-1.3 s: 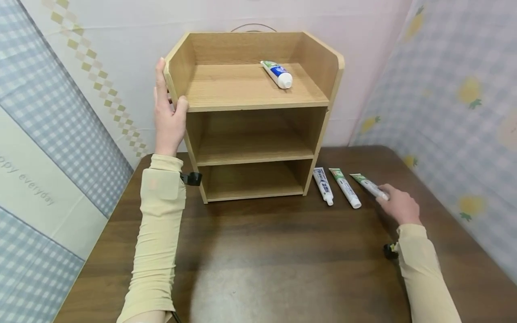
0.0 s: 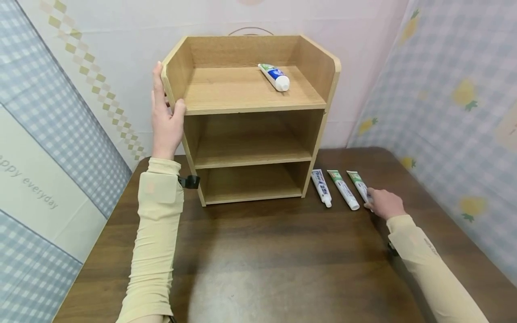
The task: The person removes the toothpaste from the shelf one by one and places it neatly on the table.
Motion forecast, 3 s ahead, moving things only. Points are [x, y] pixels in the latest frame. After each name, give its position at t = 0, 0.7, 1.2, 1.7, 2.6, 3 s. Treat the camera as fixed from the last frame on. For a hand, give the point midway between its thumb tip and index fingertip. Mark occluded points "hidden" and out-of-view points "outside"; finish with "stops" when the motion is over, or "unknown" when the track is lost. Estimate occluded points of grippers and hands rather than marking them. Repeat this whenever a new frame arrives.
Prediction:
right hand: [369, 201] [370, 200] [349, 178] [334, 159] [301, 96] [299, 83]

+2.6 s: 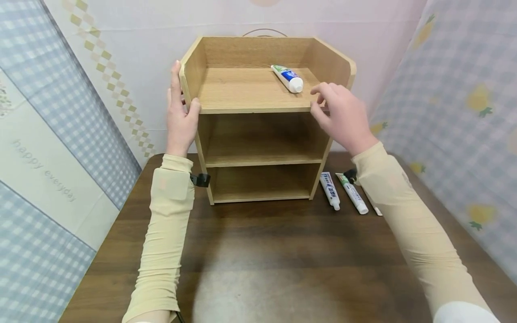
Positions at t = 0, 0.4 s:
right hand: [316, 98] [313, 85]

